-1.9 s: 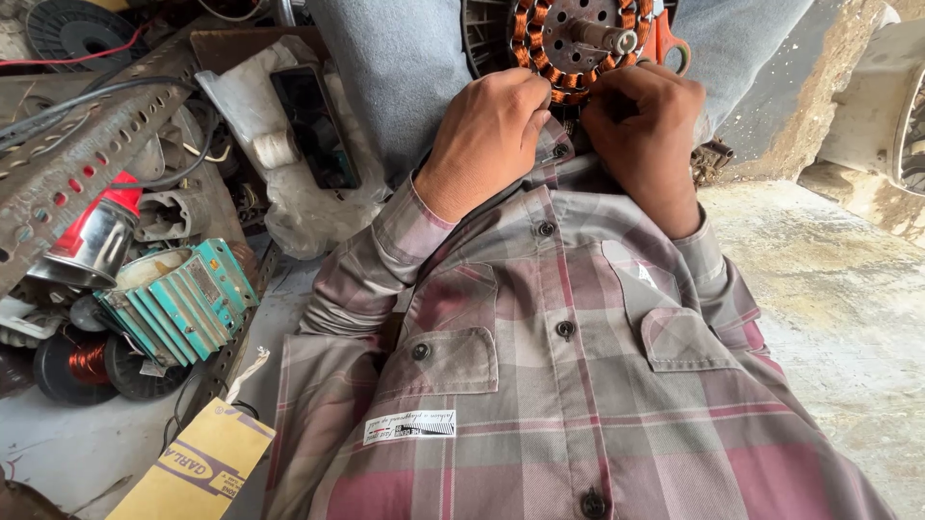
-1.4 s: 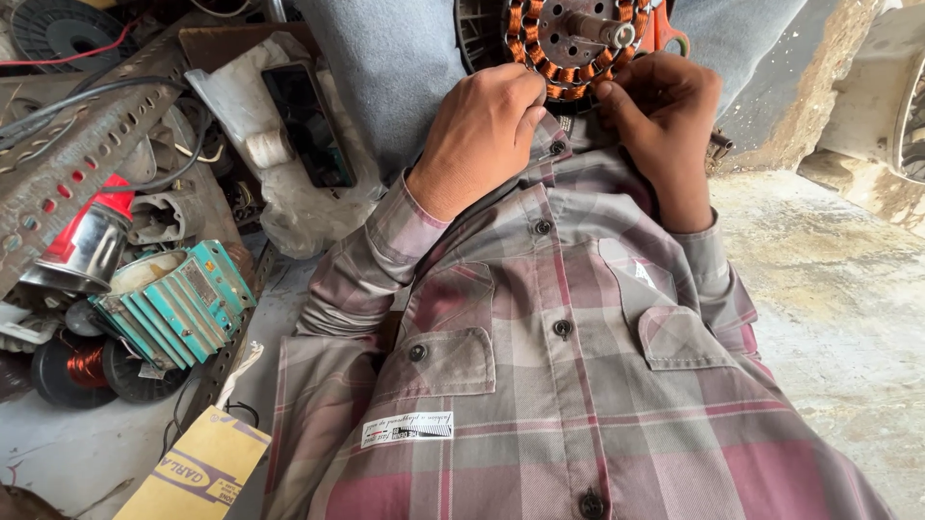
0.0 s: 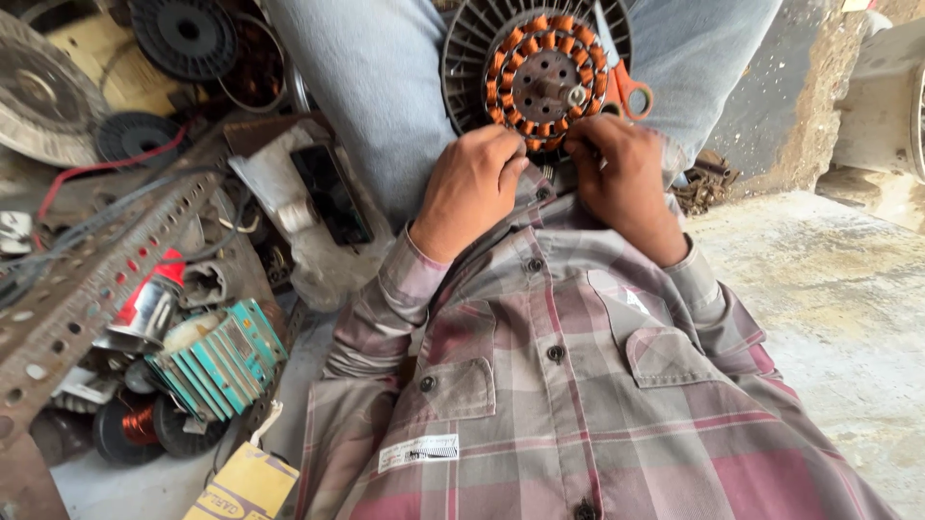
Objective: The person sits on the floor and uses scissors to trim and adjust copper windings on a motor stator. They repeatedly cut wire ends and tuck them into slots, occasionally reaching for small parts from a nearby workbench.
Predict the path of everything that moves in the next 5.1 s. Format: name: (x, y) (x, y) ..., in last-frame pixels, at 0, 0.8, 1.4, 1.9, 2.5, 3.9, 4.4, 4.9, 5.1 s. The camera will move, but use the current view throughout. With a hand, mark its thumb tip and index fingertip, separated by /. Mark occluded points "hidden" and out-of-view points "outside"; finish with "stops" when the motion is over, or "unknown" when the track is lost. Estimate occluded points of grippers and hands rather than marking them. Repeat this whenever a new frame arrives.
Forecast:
left hand: (523, 156)/(513, 157) (529, 155)/(516, 156) (526, 157)/(514, 156) (527, 156)/(512, 154) (560, 146)/(549, 154) outside outside outside outside
right hand: (575, 142)/(576, 141) (589, 141)/(587, 134) (583, 148)/(568, 136) (569, 155)/(561, 142) (561, 155)/(561, 137) outside outside outside outside

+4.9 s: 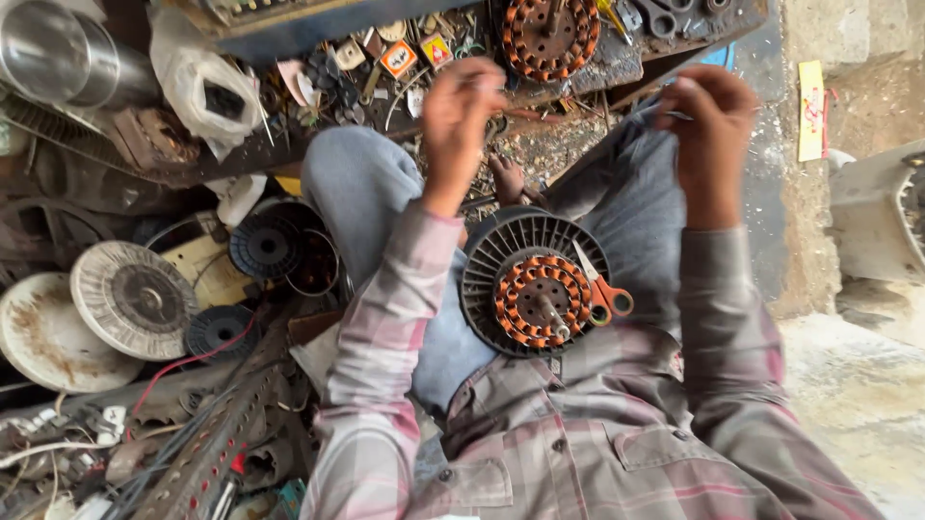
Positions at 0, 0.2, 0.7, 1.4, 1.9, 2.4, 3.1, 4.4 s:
left hand: (489, 79)/(497, 70) (491, 153)/(494, 154) (505, 271)/(508, 267) (407, 301)/(397, 315) (411, 313)/(402, 326) (449, 282)/(449, 286) (539, 181)/(538, 167) (514, 126)/(500, 122)
right hand: (679, 79)/(679, 73) (752, 99)/(758, 90) (574, 173)/(577, 158) (536, 190)/(533, 153) (537, 182)/(530, 175) (593, 166)/(597, 162) (589, 164)/(589, 154) (573, 260)/(577, 233)

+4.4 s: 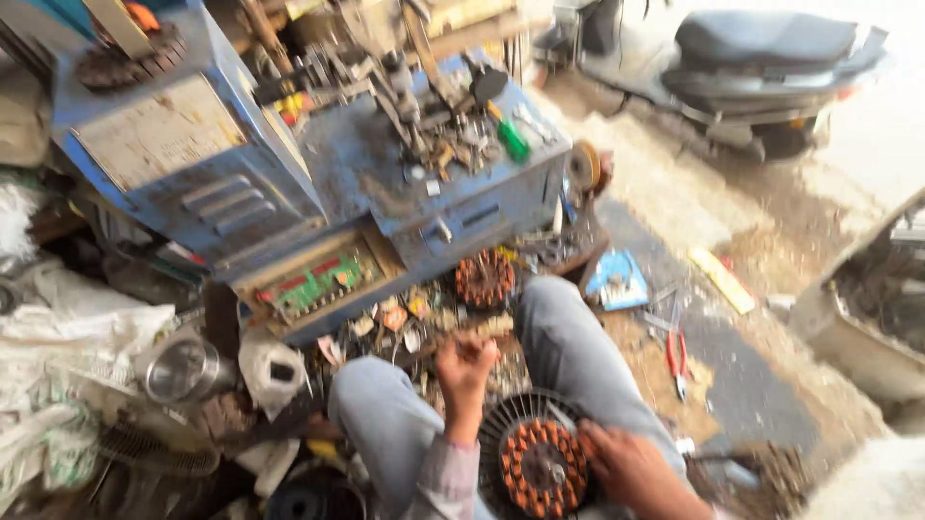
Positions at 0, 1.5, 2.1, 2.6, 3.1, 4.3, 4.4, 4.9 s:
orange-handled scissors: hidden (504, 361) (503, 367) (501, 367) (502, 365) (501, 369) (501, 368) (546, 379)
small yellow insulation sleeve: hidden (479, 338) (478, 338) (478, 340) (477, 341) (468, 341) (467, 340) (484, 360)
left hand: (490, 344)/(479, 344) (461, 335)/(459, 333) (477, 346)/(472, 338) (476, 347)/(472, 340) (481, 349)/(476, 343) (472, 346)/(460, 335) stops
right hand: (587, 448)/(579, 421) (515, 377)/(501, 356) (515, 393)/(512, 377) (509, 392)/(508, 379) (510, 385)/(506, 374) (508, 391)/(511, 375) (507, 392)/(515, 378) (555, 396)/(561, 375)

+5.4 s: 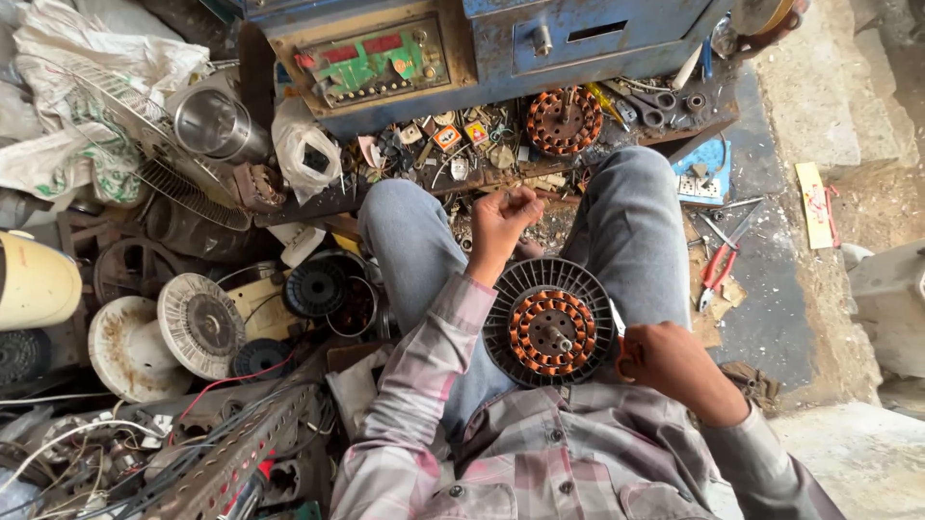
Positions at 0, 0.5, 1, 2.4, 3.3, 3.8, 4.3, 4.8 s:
copper-wound stator with shiny shaft: (551, 332) (551, 332) (551, 319) outside stops
copper-wound stator with rusty core: (564, 120) (564, 120) (564, 120) (564, 120) (544, 161) (559, 283) (552, 356) (561, 327)
small yellow insulation sleeve: (538, 237) (551, 266) (584, 211) (586, 213) (612, 207) (624, 191) (629, 188) hidden
left hand: (541, 203)/(538, 200) (556, 275)/(551, 262) (563, 313)/(556, 297) (541, 87)/(530, 82) (548, 140)/(539, 135) (580, 285)/(568, 269) (589, 307)/(551, 253) (721, 414)/(708, 378)
right hand: (625, 362)/(631, 357) (558, 274)/(554, 271) (588, 205)/(584, 201) (590, 208)/(585, 204) (617, 204)/(612, 193) (629, 184)/(625, 178) (635, 175)/(631, 171) (724, 206)/(725, 210)

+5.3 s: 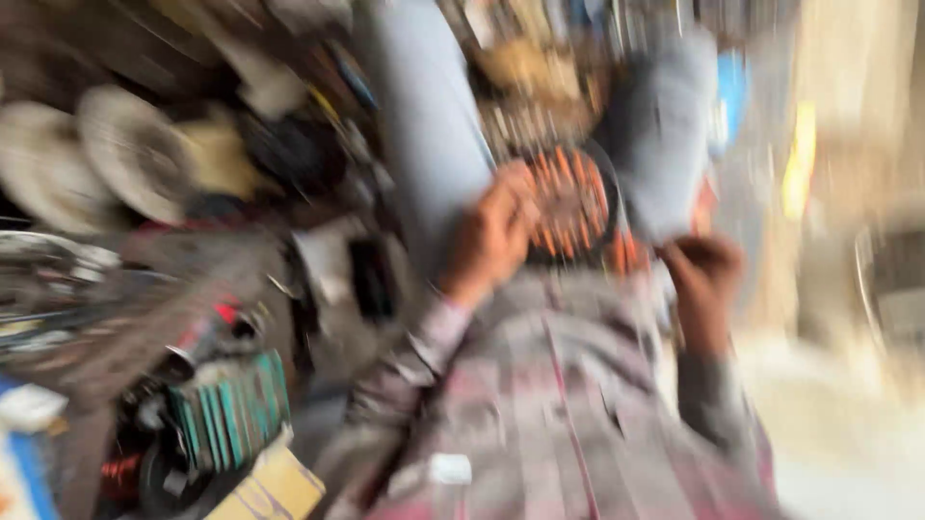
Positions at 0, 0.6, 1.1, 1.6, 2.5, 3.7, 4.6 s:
left hand: (530, 206)/(526, 201) (567, 258)/(566, 246) (564, 260)/(562, 254) (568, 260)/(564, 258) (562, 263)/(559, 262) (561, 254)/(559, 249) (555, 261)/(553, 252)
right hand: (664, 250)/(664, 252) (583, 261)/(588, 258) (581, 262)/(583, 252) (588, 252)/(600, 261) (576, 253)/(586, 263) (570, 250)/(585, 257) (588, 252)/(602, 234)

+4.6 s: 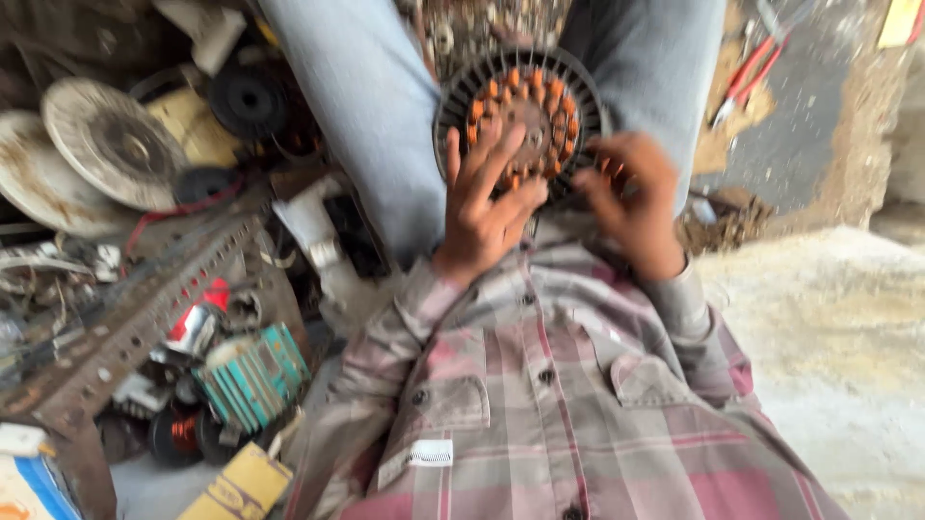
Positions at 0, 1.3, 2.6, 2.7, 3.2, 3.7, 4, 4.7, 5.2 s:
copper-wound stator with rusty core: (523, 130) (502, 133) stops
orange-handled scissors: hidden (631, 187) (652, 167) (608, 194) (559, 239) (545, 253) (528, 253) (526, 262) (537, 263)
thin white insulation sleeve: hidden hidden hidden hidden (541, 200) (525, 209) (512, 208) hidden hidden
left hand: (542, 194)/(539, 184) outside (487, 157)/(494, 166) (506, 174)/(512, 178) (530, 205)/(530, 204) (511, 215)/(511, 219) (499, 220)/(502, 223) (483, 223)/(482, 232) (485, 228)/(479, 243)
right hand: (582, 176)/(595, 153) (619, 225)/(626, 202) (645, 190)/(618, 165) (601, 218)/(593, 194) (554, 271)/(549, 236) (539, 284)/(530, 257) (526, 279)/(523, 263) (522, 294)/(515, 278) (535, 293)/(530, 283)

